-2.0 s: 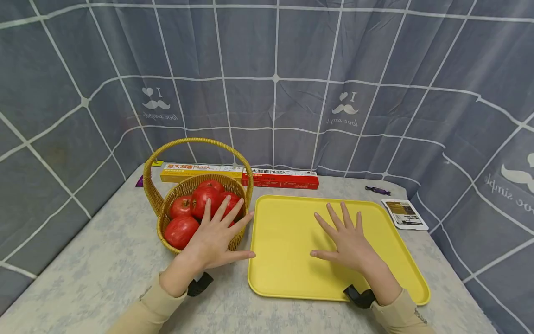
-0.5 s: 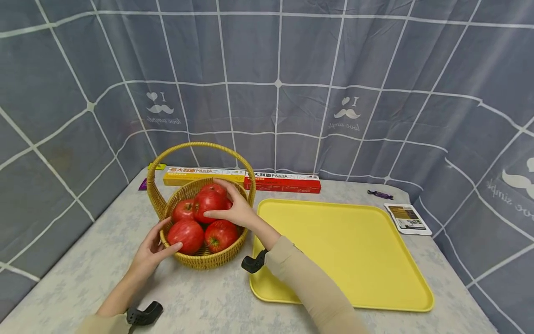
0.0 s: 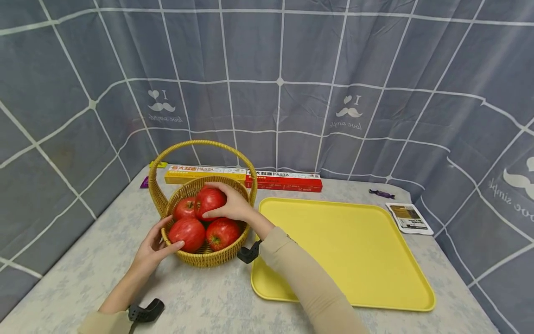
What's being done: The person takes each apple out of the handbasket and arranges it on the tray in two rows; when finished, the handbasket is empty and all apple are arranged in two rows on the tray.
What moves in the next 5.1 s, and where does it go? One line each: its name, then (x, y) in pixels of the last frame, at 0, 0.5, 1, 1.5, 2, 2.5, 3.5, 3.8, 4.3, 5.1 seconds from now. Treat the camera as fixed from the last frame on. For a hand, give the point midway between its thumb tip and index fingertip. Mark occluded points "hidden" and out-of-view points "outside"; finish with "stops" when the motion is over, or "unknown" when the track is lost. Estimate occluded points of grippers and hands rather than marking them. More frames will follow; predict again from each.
red apple: (211, 203) (215, 200) (240, 213) (276, 198) stops
right hand: (200, 200) (204, 196) (238, 206) (274, 190) (276, 194) (277, 195) (234, 197) (220, 210) (214, 221) (211, 234)

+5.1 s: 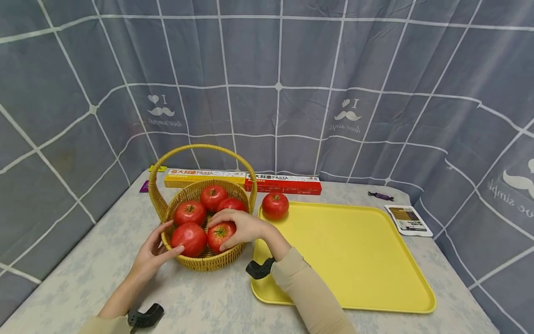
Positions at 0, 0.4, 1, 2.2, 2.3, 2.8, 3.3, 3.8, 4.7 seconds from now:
red apple: (222, 236) (251, 215) (313, 198) (326, 207) stops
red apple: (231, 209) (231, 209) (231, 209) (231, 209) (231, 209) (231, 209) (231, 209) (231, 209) (216, 222)
right hand: (211, 238) (244, 214) (308, 192) (324, 197) (328, 192) (329, 174) (256, 200) (225, 216) (205, 225)

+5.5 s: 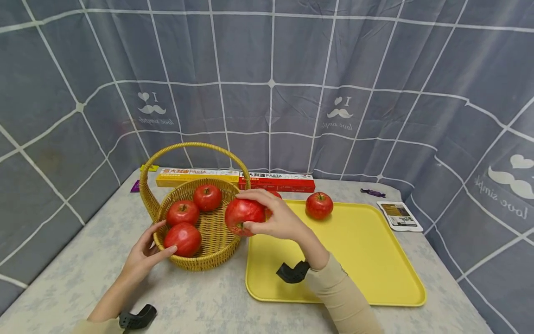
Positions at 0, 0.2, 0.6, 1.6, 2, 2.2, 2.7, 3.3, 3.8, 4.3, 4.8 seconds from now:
red apple: (244, 216) (286, 204) (334, 188) (368, 207) stops
right hand: (238, 211) (282, 195) (336, 177) (379, 198) (384, 197) (387, 189) (344, 166) (228, 219) (196, 219) (178, 230) (180, 235)

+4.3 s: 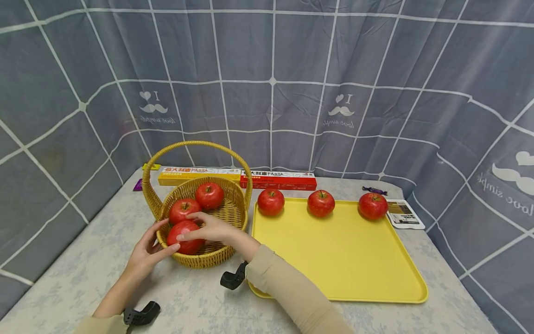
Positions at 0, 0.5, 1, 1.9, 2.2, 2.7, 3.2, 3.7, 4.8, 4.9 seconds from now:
red apple: (185, 238) (191, 239) (223, 220) (270, 261) stops
red apple: (184, 212) (184, 212) (184, 212) (184, 212) (184, 212) (184, 212) (184, 212) (185, 214) (186, 237) (187, 237)
right hand: (180, 228) (182, 233) (213, 218) (260, 266) (260, 267) (224, 195) (183, 193) (182, 208) (179, 234) (180, 236)

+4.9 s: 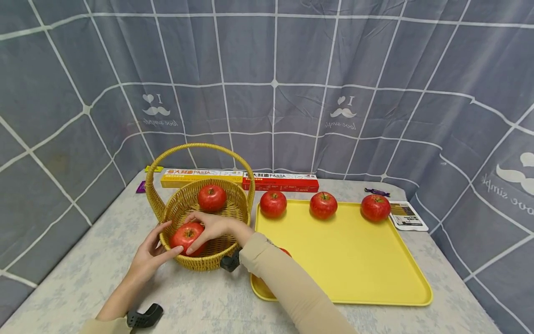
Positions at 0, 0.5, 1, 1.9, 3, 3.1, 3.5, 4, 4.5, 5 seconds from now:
red apple: (189, 238) (201, 219) (281, 211) (336, 260) (338, 265) stops
red apple: (212, 199) (212, 199) (212, 199) (212, 199) (212, 199) (212, 199) (212, 199) (210, 198) (211, 197) (193, 204)
right hand: (183, 238) (195, 218) (276, 211) (332, 258) (238, 168) (224, 167) (204, 178) (204, 187) (204, 196) (196, 207)

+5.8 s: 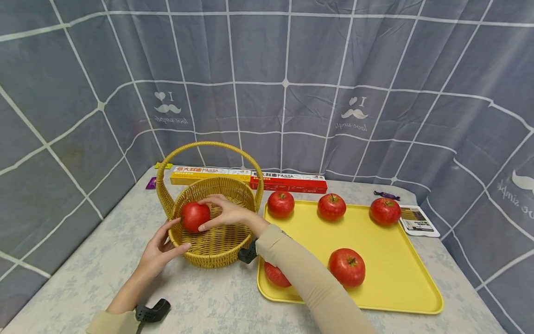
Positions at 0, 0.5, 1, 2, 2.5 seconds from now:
red apple: (195, 217) (198, 233) (205, 234) (345, 216) (404, 251)
right hand: (195, 216) (194, 228) (197, 227) (340, 206) (401, 241)

